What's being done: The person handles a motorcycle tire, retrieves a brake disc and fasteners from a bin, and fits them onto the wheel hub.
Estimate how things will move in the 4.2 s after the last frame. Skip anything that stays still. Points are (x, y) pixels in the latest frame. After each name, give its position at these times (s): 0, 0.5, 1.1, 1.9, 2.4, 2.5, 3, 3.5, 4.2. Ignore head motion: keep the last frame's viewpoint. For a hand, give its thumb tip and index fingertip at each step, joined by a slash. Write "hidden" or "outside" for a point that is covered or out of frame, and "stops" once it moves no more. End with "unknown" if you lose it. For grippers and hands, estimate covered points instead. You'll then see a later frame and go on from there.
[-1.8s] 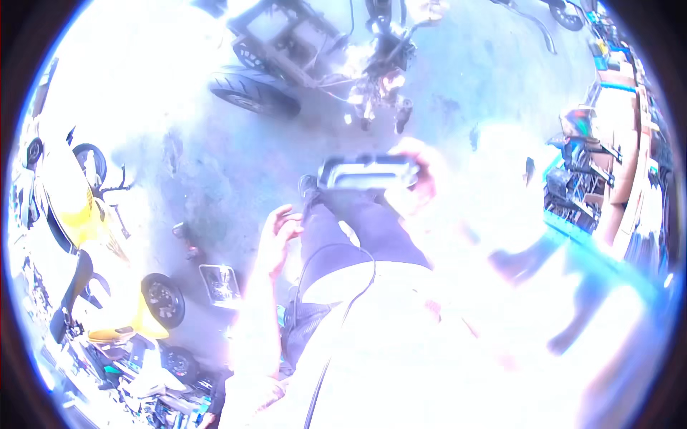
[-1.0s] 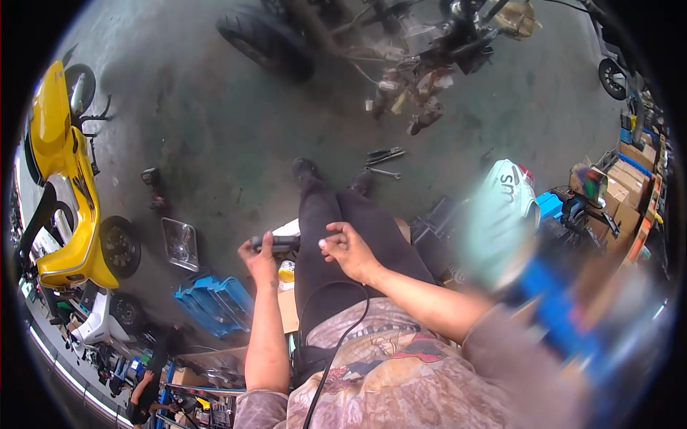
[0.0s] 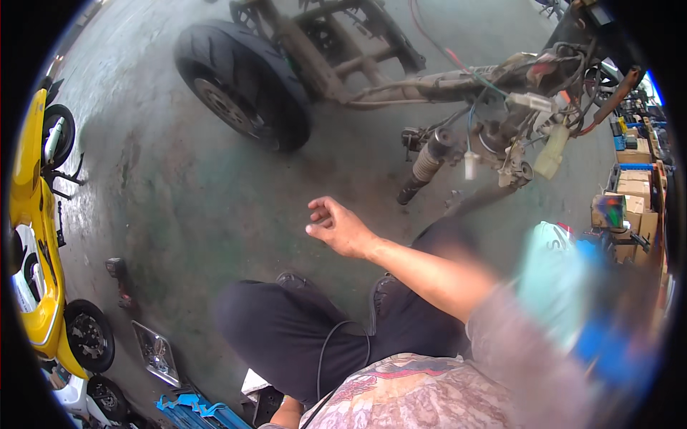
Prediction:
black motorcycle wheel with tire: (243, 86) (220, 74) (256, 172) (364, 330) (383, 389) (377, 389) (332, 407) outside (307, 418)
left hand: (291, 307)/(294, 302) (233, 376)/(235, 370) (159, 61)/(187, 37) (472, 341)/(416, 172) (469, 421)/(408, 347) (457, 421)/(401, 352) (233, 377)/(200, 277) outside/(266, 424) outside/(285, 390)
right hand: (305, 228)/(309, 205) (215, 92)/(253, 28) (255, 323)/(293, 209) (423, 412)/(499, 328) outside/(501, 354) outside/(459, 352) outside/(412, 426) outside outside

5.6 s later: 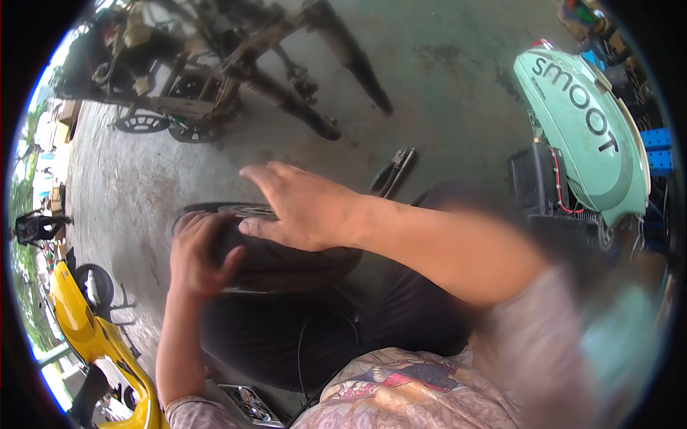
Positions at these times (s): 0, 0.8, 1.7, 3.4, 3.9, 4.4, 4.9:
black motorcycle wheel with tire: (274, 249) (197, 253) (274, 280) (357, 208) (356, 224) (363, 265) (364, 279)
metal axle rod: (401, 171) (401, 171) (401, 171) (401, 171) (436, 205) (436, 215) (447, 228)
left hand: (242, 249)/(228, 217) (171, 258)/(166, 227) (193, 261)/(251, 234) (320, 199)/(299, 173) (317, 235)/(271, 200) (359, 284)/(291, 232) (335, 305)/(302, 260)
right hand: (254, 226)/(256, 171) (253, 326)/(259, 250) (327, 361)/(348, 296) (440, 136)/(449, 137) (421, 221)/(429, 222) (425, 227)/(434, 229) (437, 239)/(447, 241)

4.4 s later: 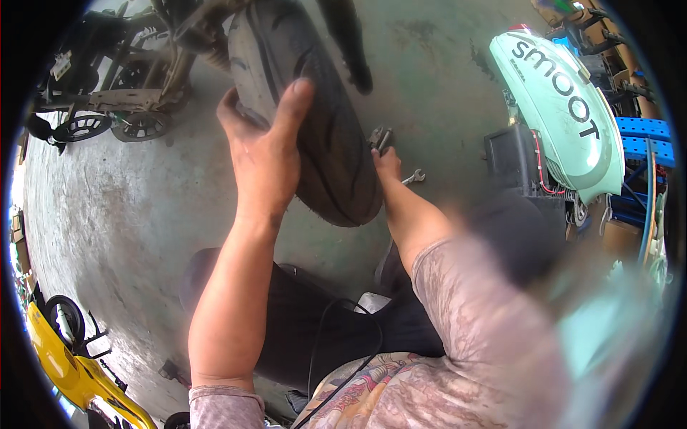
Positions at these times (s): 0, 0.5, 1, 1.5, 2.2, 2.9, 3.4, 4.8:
black motorcycle wheel with tire: (309, 113) (301, 134) (360, 99) (380, 95) (375, 110) (325, 99) stops
metal axle rod: (384, 143) (396, 153) hidden hidden hidden (396, 161) stops
scooter front fork: (279, 16) (279, 16) (279, 16) (279, 16) (317, 39) (282, 28) (271, 27) hidden
left hand: (304, 83)/(241, 94) (281, 124)/(250, 116) (393, 121)/(294, 112) (413, 107)/(302, 93) (289, 85)/(284, 77) (240, 53)/(242, 47) (239, 58)/(218, 59) unknown
right hand: (374, 150)/(384, 153) (387, 158)/(397, 164) (405, 58)/(406, 62) (400, 29)/(388, 37) (399, 164)/(436, 91) (349, 19)/outside outside (386, 328)/(393, 329)

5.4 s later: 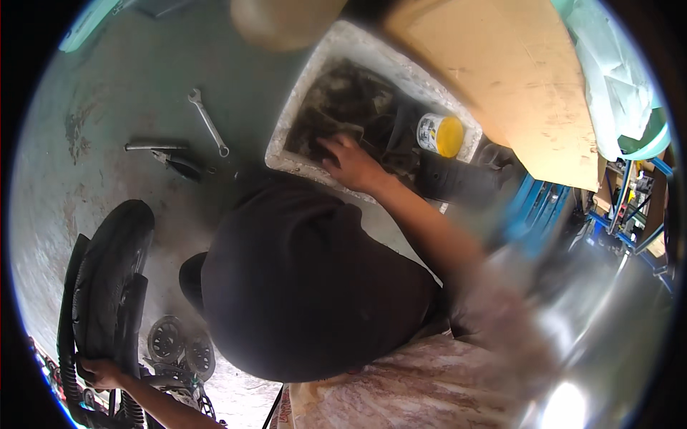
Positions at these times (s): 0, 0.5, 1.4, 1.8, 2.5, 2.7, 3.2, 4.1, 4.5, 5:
curved black plastic cover: (403, 127) (402, 106) (444, 100) (444, 100) (414, 99) (443, 102) (437, 104) (437, 104) (437, 104) (430, 101)
right hand: (323, 165)/(322, 137) (406, 122)/(426, 100) (334, 131)/(337, 109) (421, 107)/(407, 103) (409, 122)/(417, 121) (449, 122)/(460, 122) (387, 142)/(393, 137) (338, 129)/(341, 122) (359, 116)/(350, 115) (435, 96)/(441, 96)

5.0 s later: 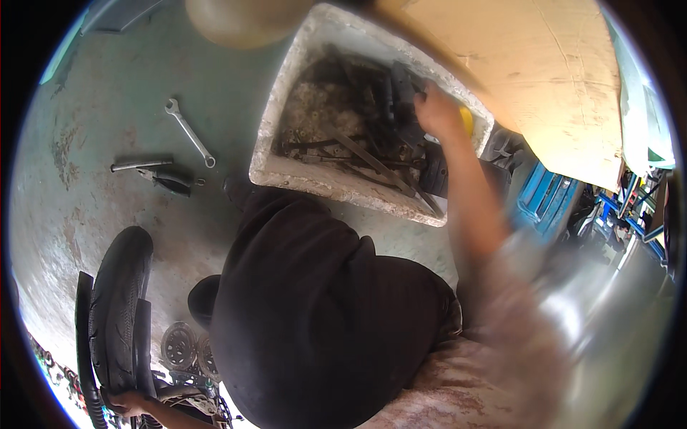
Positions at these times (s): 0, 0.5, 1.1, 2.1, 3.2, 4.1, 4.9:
curved black plastic cover: (408, 99) (365, 142) (325, 139) (316, 136) stops
flat black plastic piece: hidden (411, 101) (411, 101) (448, 126) (413, 172) (394, 135) hidden
right hand: (413, 92)/(421, 90) (370, 172)/(365, 163) (346, 138)/(345, 130) (453, 134)/(464, 138) (419, 181)/(413, 170) (373, 166)/(383, 150) (406, 137)/(410, 126)

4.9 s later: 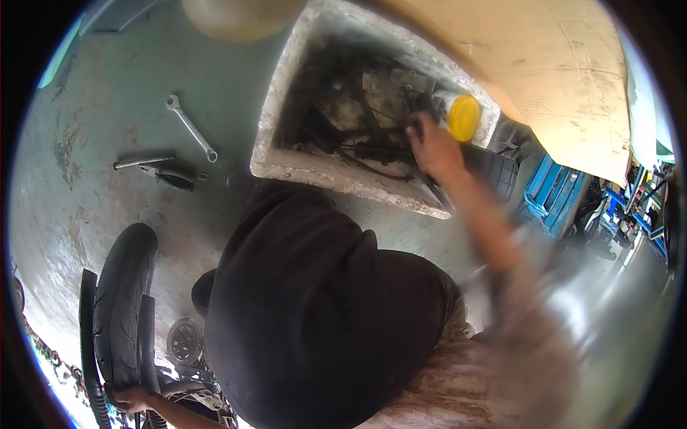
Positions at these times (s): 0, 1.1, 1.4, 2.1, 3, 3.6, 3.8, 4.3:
scooter front fork: (118, 373) (116, 370) (118, 370) (126, 385) (123, 373) stops
bent dark metal bar: hidden (421, 212) (422, 215) (404, 193) stops
small metal spacer bushing: hidden hidden hidden hidden hidden (380, 76) (392, 103) (371, 108)
right hand: (411, 131)/(416, 119) (429, 196)/(422, 187) (430, 199)/(421, 190) (375, 136)/(374, 115) (392, 126)/(384, 118) (373, 80)/(376, 71) (376, 85)/(369, 101) (382, 92)/(356, 98)

